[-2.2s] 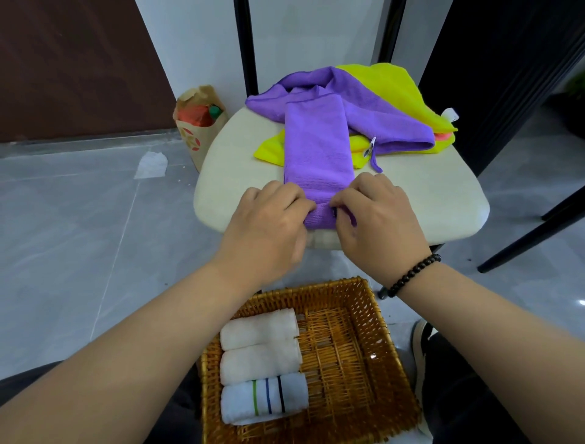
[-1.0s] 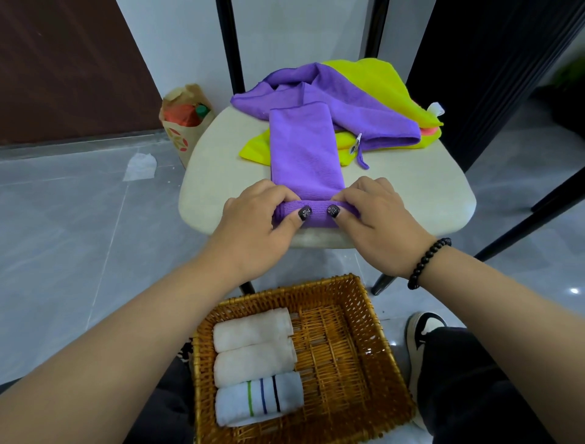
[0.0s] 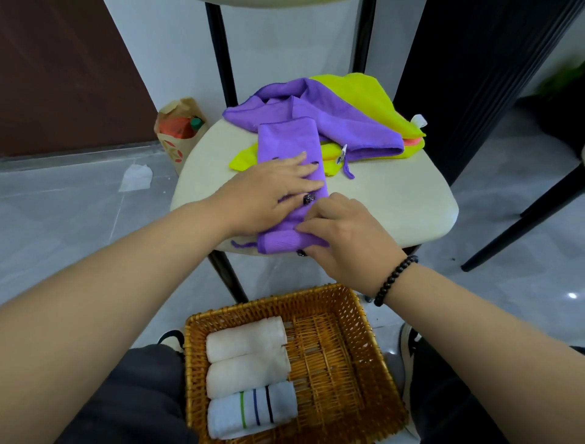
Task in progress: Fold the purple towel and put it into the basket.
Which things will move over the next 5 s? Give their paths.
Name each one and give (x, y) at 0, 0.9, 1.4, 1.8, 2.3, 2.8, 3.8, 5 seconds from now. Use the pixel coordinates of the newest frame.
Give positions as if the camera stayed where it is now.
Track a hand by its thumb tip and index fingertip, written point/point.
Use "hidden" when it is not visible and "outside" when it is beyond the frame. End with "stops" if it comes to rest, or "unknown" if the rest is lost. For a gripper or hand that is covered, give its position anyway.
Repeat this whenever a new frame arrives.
left hand: (304, 196)/(321, 178) (277, 208)/(296, 198) (282, 229)/(273, 228) (278, 224)/(279, 212) (272, 238)/(271, 215) (276, 212)/(272, 211) (277, 229)/(283, 207) (288, 217)/(282, 200)
right hand: (305, 250)/(302, 235) (302, 227)/(302, 230) (320, 219)/(303, 214) (316, 220)/(315, 221) (322, 228)/(310, 212) (313, 205)/(315, 199) (310, 214)/(305, 197) (315, 229)/(312, 201)

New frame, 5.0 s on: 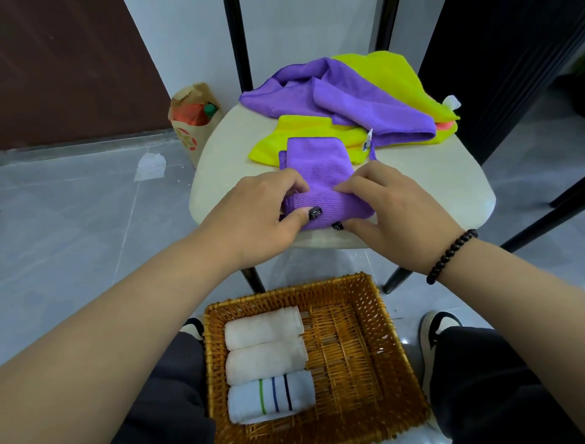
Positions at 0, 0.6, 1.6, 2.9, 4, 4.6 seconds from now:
purple towel: (322, 188) (325, 193) (319, 202) (313, 192) (321, 195) (313, 191)
left hand: (315, 207)/(308, 189) (318, 195)/(302, 208) (291, 177)/(299, 161) (301, 181)/(312, 163) (322, 208)/(305, 192) (317, 185)/(287, 194)
right hand: (343, 220)/(339, 190) (342, 223)/(339, 199) (344, 242)/(350, 225) (326, 181)/(330, 181) (327, 184)/(325, 174) (321, 197)/(326, 170)

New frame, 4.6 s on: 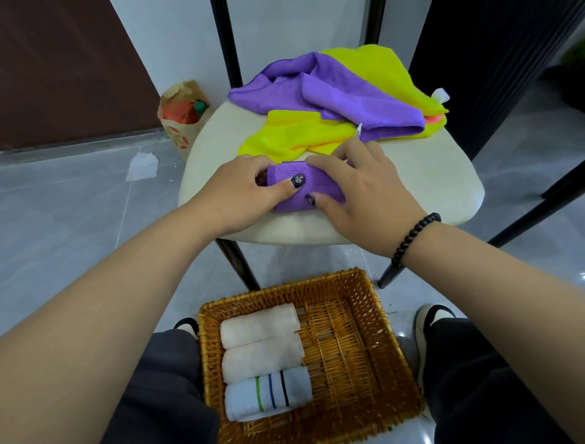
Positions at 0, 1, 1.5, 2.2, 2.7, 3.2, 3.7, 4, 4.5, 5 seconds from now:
purple towel: (302, 188) (265, 142) (311, 207) (312, 324) (272, 413) (258, 426) (263, 425) (263, 427) (273, 425) (273, 424)
left hand: (304, 181)/(275, 191) (263, 118)/(285, 138) (331, 203)/(319, 202) (315, 338)/(313, 318) (272, 428)/(267, 414) (222, 401)/(239, 383) (242, 425)/(260, 396) (243, 429)/(257, 406) (250, 428)/(280, 404) (250, 432)/(280, 415)
right hand: (309, 194)/(314, 166) (300, 169)/(282, 149) (323, 167)/(315, 172) (322, 309)/(324, 301) (284, 411)/(285, 399) (271, 423)/(283, 414) (276, 417)/(284, 415) (268, 420)/(283, 422) (301, 391)/(311, 367) (296, 392)/(302, 380)

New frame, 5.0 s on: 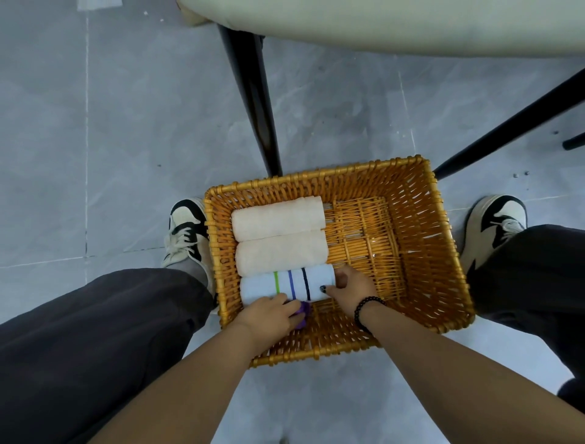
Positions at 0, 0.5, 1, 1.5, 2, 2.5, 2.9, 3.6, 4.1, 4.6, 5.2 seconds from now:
wicker basket: (336, 258) (336, 258) (347, 265) (374, 264) stops
left hand: (275, 321)/(306, 307) (247, 306)/(242, 251) (269, 277)/(244, 229) (307, 262)/(286, 235) (431, 146)/(409, 68) unknown
right hand: (324, 287)/(330, 275) (391, 271)/(397, 234) (454, 287)/(458, 237) (456, 265)/(447, 228) outside outside outside unknown

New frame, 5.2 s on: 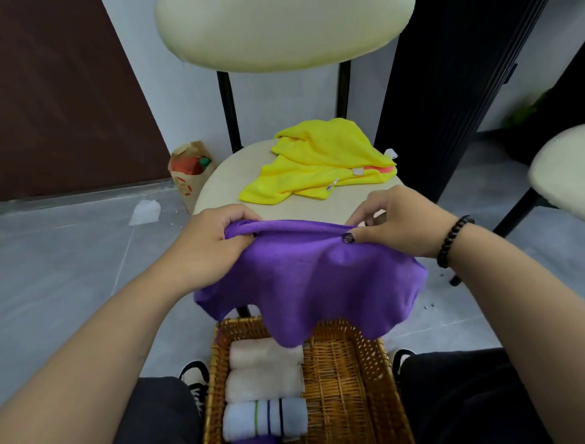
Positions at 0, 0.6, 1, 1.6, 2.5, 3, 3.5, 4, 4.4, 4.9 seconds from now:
purple towel: (309, 275) (295, 236) (304, 219) (314, 219) (306, 236) (288, 193) (298, 213) (293, 209) (300, 216) (304, 223)
left hand: (255, 231)/(269, 230) (198, 166)/(207, 162) (212, 166)/(213, 174) (271, 149)/(277, 153) (224, 155)/(231, 158) (276, 71)/(281, 65) (301, 219)/(297, 186) (315, 294)/(314, 250) (238, 288)/(251, 286) (227, 246)/(233, 253)
right hand: (341, 235)/(343, 232) (350, 226)/(364, 219) (379, 152)/(377, 160) (364, 155)/(348, 153) (380, 172)/(374, 168) (386, 211)/(380, 220) (388, 245)/(382, 250) (383, 234)/(391, 248) (433, 245)/(431, 254) (439, 244)/(438, 257)

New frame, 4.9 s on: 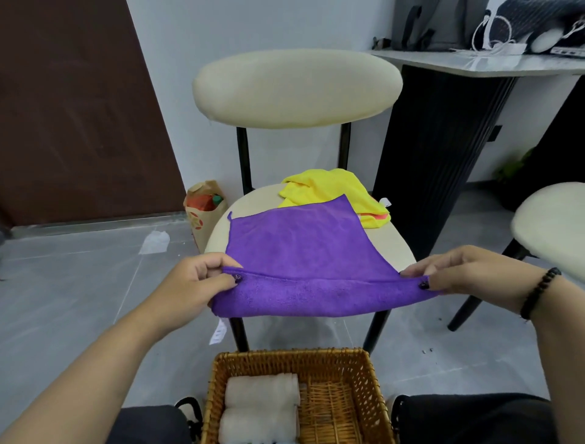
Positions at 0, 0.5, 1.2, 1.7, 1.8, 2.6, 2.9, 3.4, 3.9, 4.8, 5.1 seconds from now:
purple towel: (306, 261) (300, 247) (295, 243) (296, 240) (295, 239) (297, 241) (297, 233) (307, 234) (308, 251) (311, 251) (314, 255)
left hand: (239, 278)/(245, 284) (222, 228)/(231, 230) (231, 209)/(230, 215) (234, 204)/(232, 205) (234, 203)/(230, 204) (236, 210)/(240, 207) (232, 209)/(233, 204) (229, 210)/(229, 201) (222, 211)/(220, 197) (228, 210)/(225, 197) (233, 218)/(235, 209)
right hand: (422, 286)/(421, 297) (359, 206)/(359, 210) (343, 199)/(345, 203) (345, 196)/(348, 201) (345, 196)/(348, 199) (338, 204)/(335, 202) (349, 197)/(348, 191) (391, 217)/(384, 201) (398, 221)/(398, 210) (399, 210)/(400, 192) (395, 208)/(396, 203)

